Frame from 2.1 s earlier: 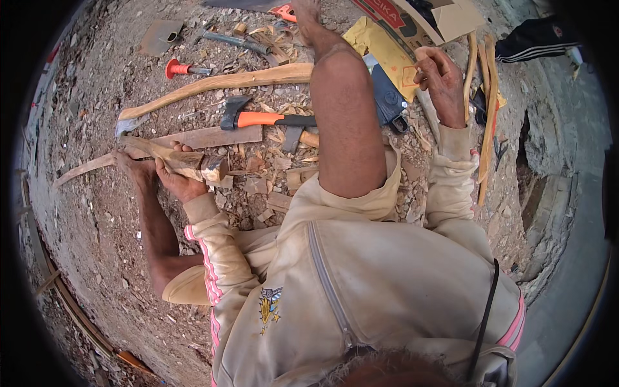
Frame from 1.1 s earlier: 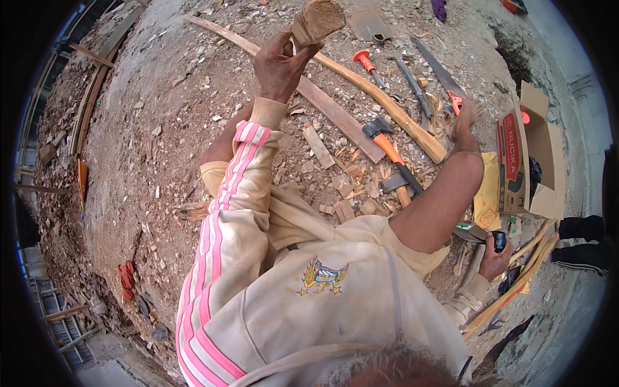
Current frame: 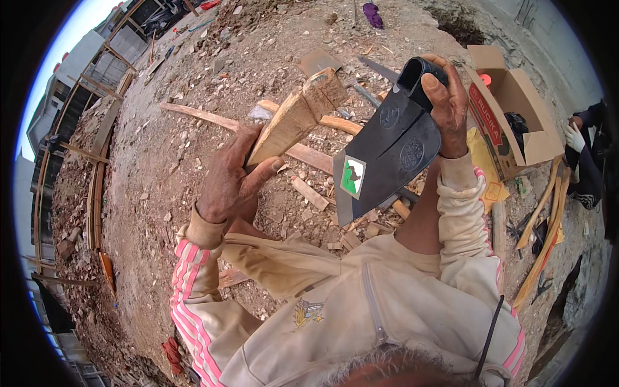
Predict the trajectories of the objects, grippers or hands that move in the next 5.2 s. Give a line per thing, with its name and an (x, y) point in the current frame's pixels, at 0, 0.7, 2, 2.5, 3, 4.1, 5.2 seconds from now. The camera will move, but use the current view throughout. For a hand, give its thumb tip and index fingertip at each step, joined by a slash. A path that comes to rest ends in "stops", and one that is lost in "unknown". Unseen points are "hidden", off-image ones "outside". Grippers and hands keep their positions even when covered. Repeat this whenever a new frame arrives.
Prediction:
curved wooden hoe handle with carved end: (276, 138) (316, 162) (323, 163) (326, 168) (316, 174) (300, 143) (210, 208)
black hoe blade with green sticker: (389, 150) (384, 173) (384, 177) (373, 183) (369, 195) (333, 175) (330, 171)
left hand: (283, 165)/(267, 129) (315, 186)/(305, 157) (330, 180)/(315, 155) (328, 187)/(317, 162) (322, 189)/(309, 163) (315, 150)/(305, 136) (323, 153)/(299, 142)
right hand: (427, 74)/(418, 60) (384, 116)/(377, 95) (376, 127)/(374, 106) (378, 124)/(360, 117) (365, 133)/(350, 133) (335, 115)/(318, 124) (323, 124)/(317, 124)

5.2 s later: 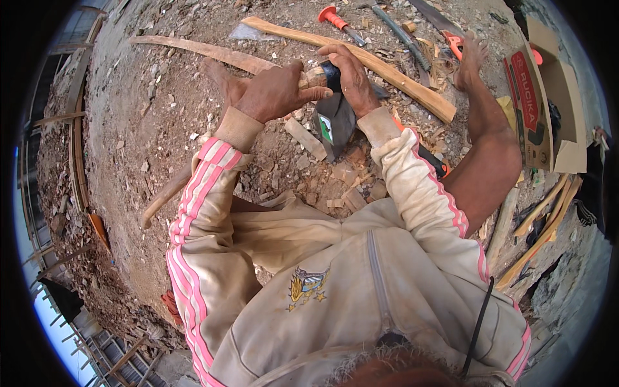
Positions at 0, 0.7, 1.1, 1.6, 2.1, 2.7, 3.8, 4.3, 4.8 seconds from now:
curved wooden hoe handle with carved end: (179, 183) (186, 168) (183, 172) (183, 172) (185, 170) (178, 168) (182, 150) (187, 144) (184, 174)
black hoe blade with green sticker: (335, 116) (338, 122) (326, 117) (317, 108) (316, 114) (318, 108) stops
hatchet with orange and black handle: (411, 140) (411, 140) (411, 140) (378, 114) (334, 118) (359, 105) (338, 121) (338, 129) (344, 131)
left hand: (330, 97)/(295, 76) (331, 98)/(308, 68) (306, 90)/(291, 67) (288, 89)/(277, 72) (290, 79)/(274, 74) (292, 70)/(272, 73) (306, 65)/(295, 57) (319, 84)/(301, 52) (313, 80)/(296, 57)
right hand: (333, 57)/(322, 54) (341, 55)/(316, 53) (390, 98)/(391, 94) (388, 135)/(397, 121) (339, 144)/(336, 128) (353, 124)/(353, 111) (328, 143)/(333, 134) (328, 145)/(334, 139) (335, 153)/(339, 148)

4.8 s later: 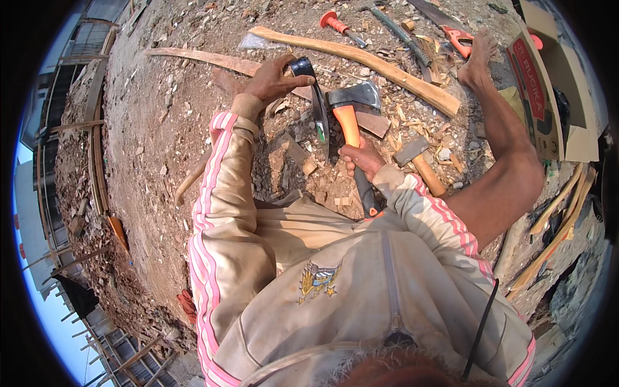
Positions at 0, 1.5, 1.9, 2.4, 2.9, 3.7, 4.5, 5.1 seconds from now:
curved wooden hoe handle with carved end: (196, 172) (176, 98) (223, 74) (133, 183) (186, 145) (336, 107) (187, 132) (173, 134)
black hoe blade with green sticker: (318, 108) (251, 156) (292, 167) (397, 83) (391, 115) (406, 152) (400, 160) (371, 148)
hatchet with orange and black handle: (350, 131) (368, 151) (361, 169) stops
left hand: (313, 82)/(297, 61) (156, 159)/(187, 66) (174, 163)/(228, 23) (315, 10)/outside (313, 56)/(309, 11) (347, 141)/(325, 71) (419, 103)/(398, 81) (326, 101)/(302, 21)
right hand: (341, 151)/(344, 146) (358, 131)/(367, 126) (357, 107)/(329, 98) (394, 112)/(360, 106) (377, 115)/(351, 117) (389, 112)/(370, 124) (363, 108)/(356, 130) (340, 133)/(331, 148)

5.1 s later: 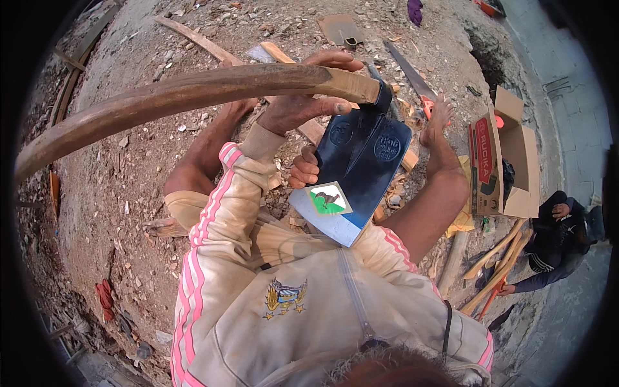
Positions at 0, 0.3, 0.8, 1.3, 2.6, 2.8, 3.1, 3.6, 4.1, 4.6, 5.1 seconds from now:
curved wooden hoe handle with carved end: (203, 87) (211, 132) (191, 82) (247, 89) (218, 105) (212, 109) (184, 144) (173, 110) (321, 67) (378, 107) (356, 106)
black hoe blade with green sticker: (356, 166) (336, 172) (328, 171) (328, 158) (340, 145) (340, 125) (291, 110) (284, 130) (290, 137) (279, 139) (275, 139)
left hand: (348, 116)/(350, 55) (328, 127)/(333, 73) (331, 104)/(327, 79) (332, 93)/(336, 77) (306, 90)/(318, 52) (330, 75)/(329, 47) (277, 71)/(273, 66) (283, 92)/(272, 87) (283, 92)/(272, 83) (266, 95)/(269, 90) (271, 80)/(276, 80)
right hand: (325, 153)/(314, 163) (314, 169)/(300, 181) (297, 169)/(295, 178) (331, 143)/(313, 162) (399, 91)/(400, 79) (384, 76)/(380, 56) (379, 96)/(378, 81) (334, 141)/(345, 101) (279, 104)/(286, 71) (406, 133)/(407, 101) (440, 178)/(449, 154)

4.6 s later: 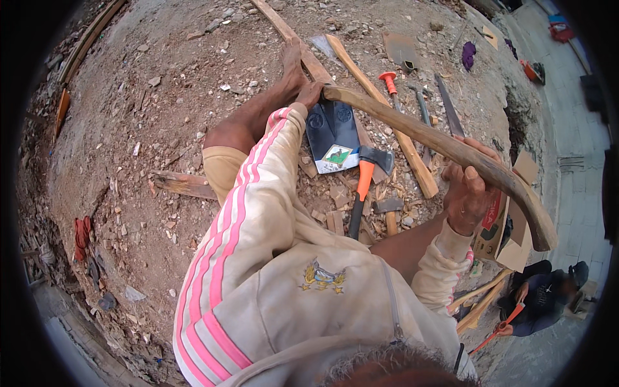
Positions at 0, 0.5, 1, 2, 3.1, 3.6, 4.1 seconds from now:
curved wooden hoe handle with carved end: (430, 137) (419, 130) (426, 116) (425, 143) (430, 161) (442, 168) (495, 190)
black hoe blade with green sticker: (333, 133) (334, 131) (359, 119) (356, 137) (346, 150) (352, 166) (331, 156)
left hand: (321, 87)/(323, 83) (338, 75)/(338, 76) (358, 77)/(363, 81) (369, 95)/(374, 86) (368, 101)/(373, 106) (372, 118)/(373, 124) (337, 97)/(338, 107)
right hand: (470, 170)/(475, 145) (479, 212)/(488, 196) (460, 164)/(471, 140) (448, 169)/(447, 167) (447, 197)/(451, 174) (465, 200)/(464, 171) (488, 238)/(489, 224)

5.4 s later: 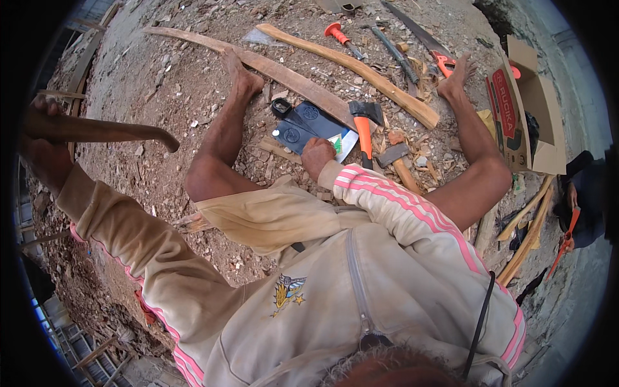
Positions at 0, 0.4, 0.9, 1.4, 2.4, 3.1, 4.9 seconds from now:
curved wooden hoe handle with carved end: hidden (229, 37) (264, 88) (254, 112) (226, 148) (208, 99) (247, 70)
black hoe blade with green sticker: (311, 129) (337, 107) (408, 31) (397, 41) stops
hatchet with orange and black handle: (365, 137) (365, 137) (365, 137) (365, 137) (351, 99) (353, 96) (351, 91)
right hand: (315, 158)/(318, 148) (350, 91)/(356, 94) (418, 27)/(421, 30) (389, 67)/(393, 66) (346, 107)/(351, 96) (350, 106)/(354, 97) (346, 91)/(354, 84)

